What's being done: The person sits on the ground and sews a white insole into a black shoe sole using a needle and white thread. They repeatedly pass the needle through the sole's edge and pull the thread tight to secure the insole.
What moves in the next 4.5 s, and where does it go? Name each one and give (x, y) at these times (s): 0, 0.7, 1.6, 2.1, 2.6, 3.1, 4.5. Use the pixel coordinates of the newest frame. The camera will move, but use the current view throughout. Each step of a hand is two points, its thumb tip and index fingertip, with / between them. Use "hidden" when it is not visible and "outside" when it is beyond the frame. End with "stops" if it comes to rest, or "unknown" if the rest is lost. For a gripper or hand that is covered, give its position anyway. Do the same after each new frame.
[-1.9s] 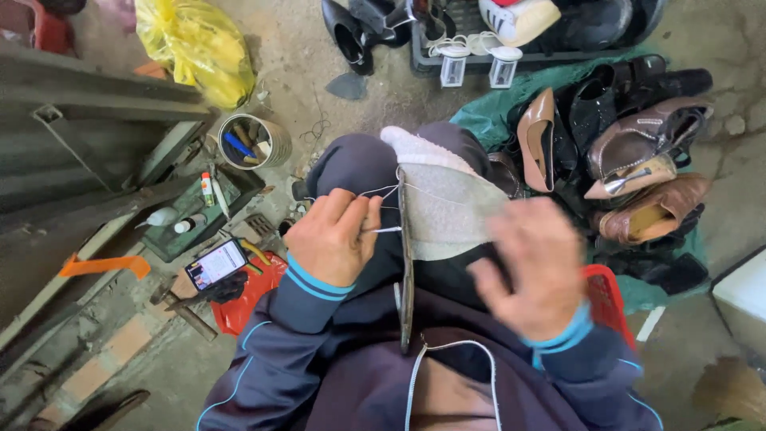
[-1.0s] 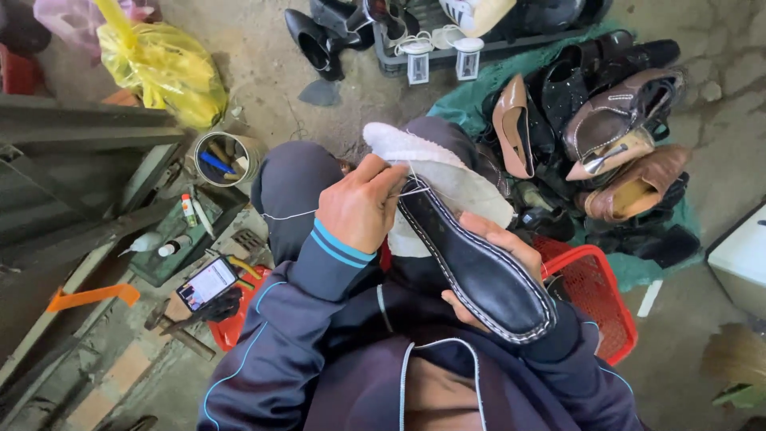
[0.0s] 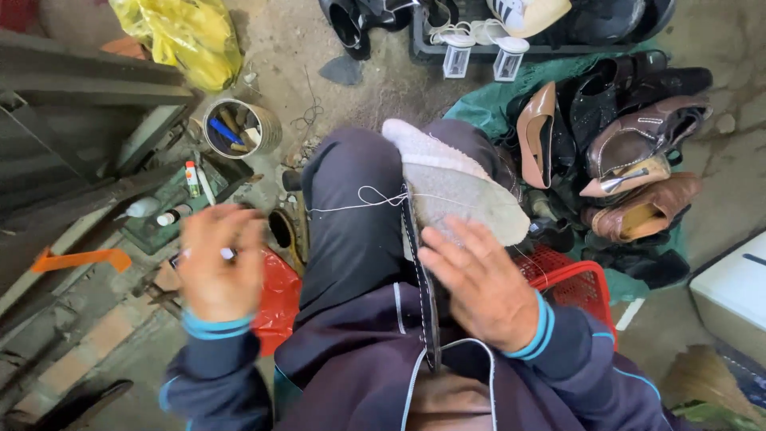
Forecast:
black shoe sole with white stitching: (423, 275) (424, 276) (424, 276) (424, 276) (423, 276) (433, 276) (488, 239)
wooden-handled sewing awl: (329, 244) (377, 226) (354, 217) (361, 212) (390, 229) (420, 229) (414, 198)
white thread: (377, 198) (391, 189) (385, 185) (390, 188) (441, 203) (344, 200) (417, 185)
left hand: (251, 221)/(251, 215) (378, 194)/(379, 181) (358, 186)/(357, 186) (358, 182)/(362, 184) (381, 201)/(385, 182) (396, 217)/(403, 206) (404, 200)/(411, 190)
right hand: (449, 278)/(421, 249) (468, 199)/(473, 196) (449, 190)/(455, 190) (473, 186)/(481, 186) (544, 222)/(535, 255) (432, 388)/(445, 250) (592, 302)/(531, 207)

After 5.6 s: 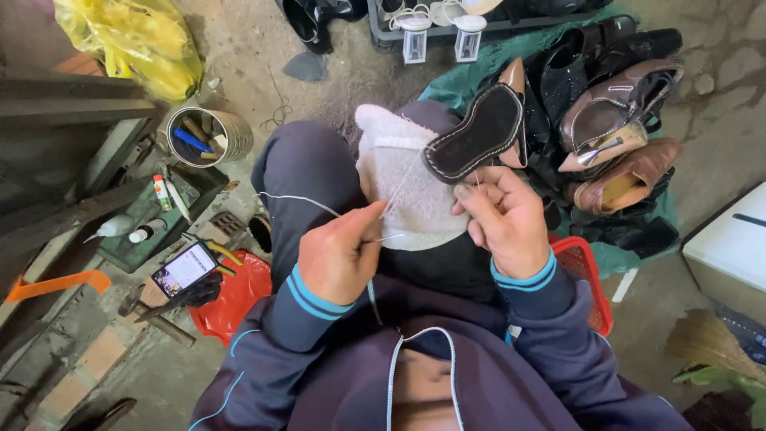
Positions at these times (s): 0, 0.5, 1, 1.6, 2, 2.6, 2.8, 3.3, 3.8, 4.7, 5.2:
black shoe sole with white stitching: (476, 134) (479, 147) (486, 174) (543, 227) (542, 217) (544, 229) (545, 233) (518, 266) (495, 265) (364, 299) (364, 286)
wooden-handled sewing awl: (373, 241) (352, 257) (337, 225) (308, 214) (358, 202) (418, 195) (419, 193) (422, 191) (421, 192) (356, 216) (352, 212)
white thread: (395, 198) (390, 230) (357, 207) (351, 177) (345, 181) (345, 181) (345, 181) (345, 181) (345, 181) (345, 181) (360, 191)
left hand: (373, 232)/(388, 214) (338, 275)/(361, 254) (345, 248)/(343, 212) (328, 210)/(316, 167) (344, 226)/(358, 188) (391, 221)/(417, 195) (391, 222)/(417, 195) (395, 215)/(425, 184) (399, 210)/(434, 182) (344, 220)/(357, 214) (353, 210)/(354, 203)
right hand: (464, 187)/(466, 183) (508, 196)/(464, 208) (455, 222)/(452, 226) (475, 210)/(474, 189) (482, 200)/(478, 178) (482, 206)/(492, 182) (477, 209)/(489, 187) (465, 225)/(473, 202) (458, 223)/(469, 200) (435, 252)/(427, 235) (396, 213)/(399, 215)

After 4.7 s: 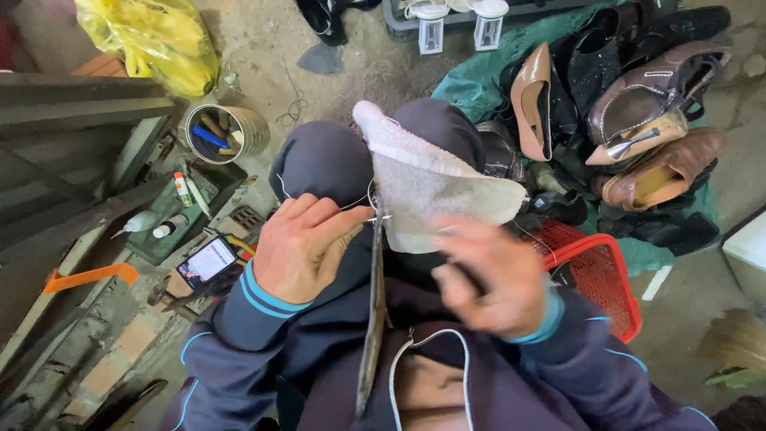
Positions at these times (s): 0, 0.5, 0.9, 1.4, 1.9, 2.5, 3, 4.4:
black shoe sole with white stitching: (375, 305) (374, 291) (383, 277) (379, 272) (371, 280) (373, 277) (397, 272) (415, 271)
wooden-handled sewing awl: (366, 220) (363, 216) (368, 206) (339, 201) (299, 217) (357, 248) (386, 245) (370, 249)
white thread: (357, 201) (371, 193) (404, 201) (379, 185) (346, 214) (367, 215) (395, 208) (383, 225)
left hand: (354, 224)/(368, 218) (363, 214)/(365, 207) (374, 203)/(377, 201) (376, 193)/(371, 195) (354, 216)/(290, 226) (379, 265)/(356, 247) (399, 244)/(390, 242) (368, 260)/(368, 266)
right hand: (447, 259)/(439, 241) (407, 218)/(411, 219) (430, 221)/(418, 219) (413, 200)/(383, 176) (399, 208)/(387, 200) (408, 295)/(410, 274) (406, 275)/(413, 257) (414, 255)/(432, 258)

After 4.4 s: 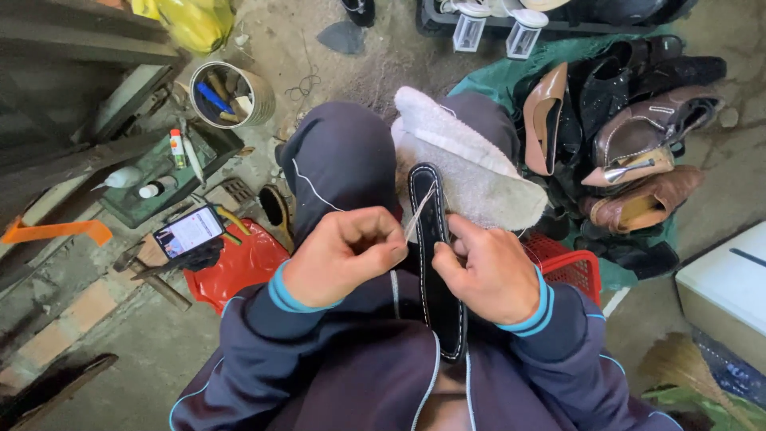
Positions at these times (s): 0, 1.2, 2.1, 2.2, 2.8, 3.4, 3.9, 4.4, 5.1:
black shoe sole with white stitching: (437, 263) (423, 267) (443, 254) (440, 254) (497, 232) (563, 235) (566, 237) (572, 237) (538, 272)
wooden-handled sewing awl: (403, 236) (398, 246) (424, 241) (422, 239) (427, 235) (394, 206) (468, 214) (473, 202) (460, 199)
white thread: (418, 213) (418, 192) (355, 198) (349, 197) (351, 206) (402, 218) (381, 201) stops
left hand: (401, 246)/(399, 252) (386, 208)/(394, 206) (412, 214)/(424, 196) (406, 217)/(421, 197) (436, 217)/(434, 190) (380, 226)/(398, 201) (441, 245)/(462, 216) (436, 232)/(470, 210) (422, 219)/(464, 193)
right hand: (437, 247)/(455, 253) (436, 210)/(445, 214) (519, 255)/(503, 265) (524, 310)/(498, 269) (566, 267)/(552, 191) (566, 234)/(585, 210) (567, 237)/(582, 214) (566, 235)/(580, 208) (499, 251)/(512, 210)

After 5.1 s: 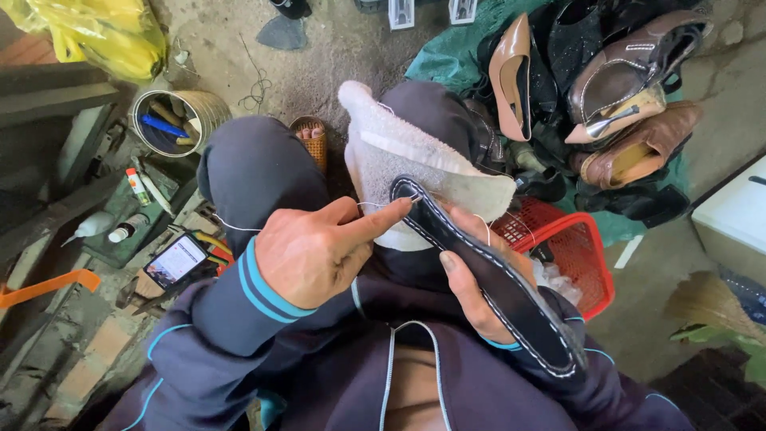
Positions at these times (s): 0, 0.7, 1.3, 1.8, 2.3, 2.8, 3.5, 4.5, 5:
black shoe sole with white stitching: (491, 275) (420, 301) (376, 305) (368, 290) (363, 252) (367, 241) (362, 243) (363, 243) (454, 259)
wooden-handled sewing awl: (401, 207) (382, 208) (338, 225) (338, 228) (323, 200) (313, 208) (252, 221) (320, 230) (360, 236)
white thread: (365, 204) (365, 204) (404, 202) (372, 226) (364, 177) (346, 195) (310, 204) (309, 201) (304, 220)
left hand: (364, 235)/(403, 201) (354, 225)/(386, 202) (323, 236)/(335, 220) (345, 236)/(344, 227) (349, 200)/(341, 203) (357, 211)/(321, 216) (304, 220)/(246, 236) (360, 244)/(356, 217) (367, 251)/(364, 231)
right hand: (449, 257)/(456, 212) (413, 278)/(402, 247) (439, 209)/(445, 193) (390, 247)/(382, 243) (394, 208)/(370, 174) (388, 199)/(348, 183) (385, 216)/(358, 202) unknown

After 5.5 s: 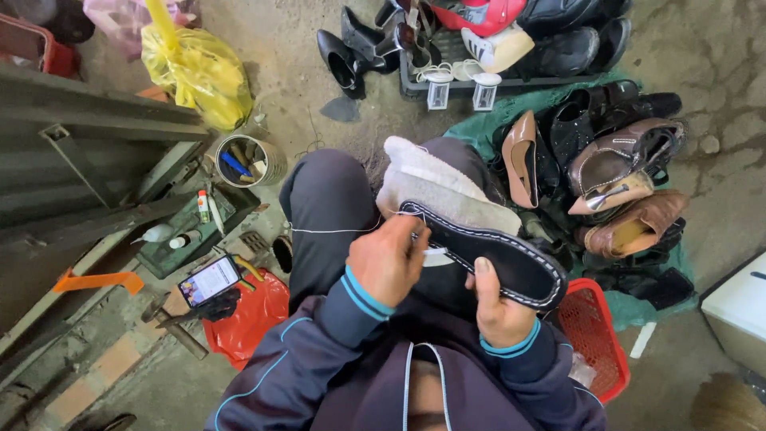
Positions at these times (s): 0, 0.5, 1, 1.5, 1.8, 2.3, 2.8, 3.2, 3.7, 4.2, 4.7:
black shoe sole with white stitching: (483, 253) (492, 254) (474, 244) (368, 260) (368, 260) (360, 266) (408, 256) (425, 249) (471, 244) (512, 233) (518, 235)
wooden-handled sewing awl: (413, 233) (399, 240) (381, 214) (229, 272) (304, 253) (365, 234) (392, 242) (407, 242) (400, 219) (416, 225) (436, 219)
white thread: (365, 227) (402, 212) (394, 208) (337, 222) (356, 211) (382, 203) (329, 222) (337, 224) (345, 217) stops
left hand: (429, 238)/(423, 236) (403, 218)/(391, 230) (392, 225)/(393, 225) (246, 267)/(250, 264) (307, 237)/(303, 218) (361, 210)/(358, 213) (392, 225)/(391, 219) (403, 227)/(400, 226) (395, 232)/(401, 212) (396, 253)/(410, 231) (410, 242)/(435, 224)
right hand: (485, 252)/(469, 282) (495, 247)/(475, 282) (472, 239)/(451, 277) (456, 254)/(476, 218) (538, 210)/(551, 197) (397, 233)/(408, 237) (411, 343)/(436, 235) (430, 330)/(437, 259) (471, 241)/(467, 251) (514, 233)/(501, 244) (519, 238)/(503, 251)

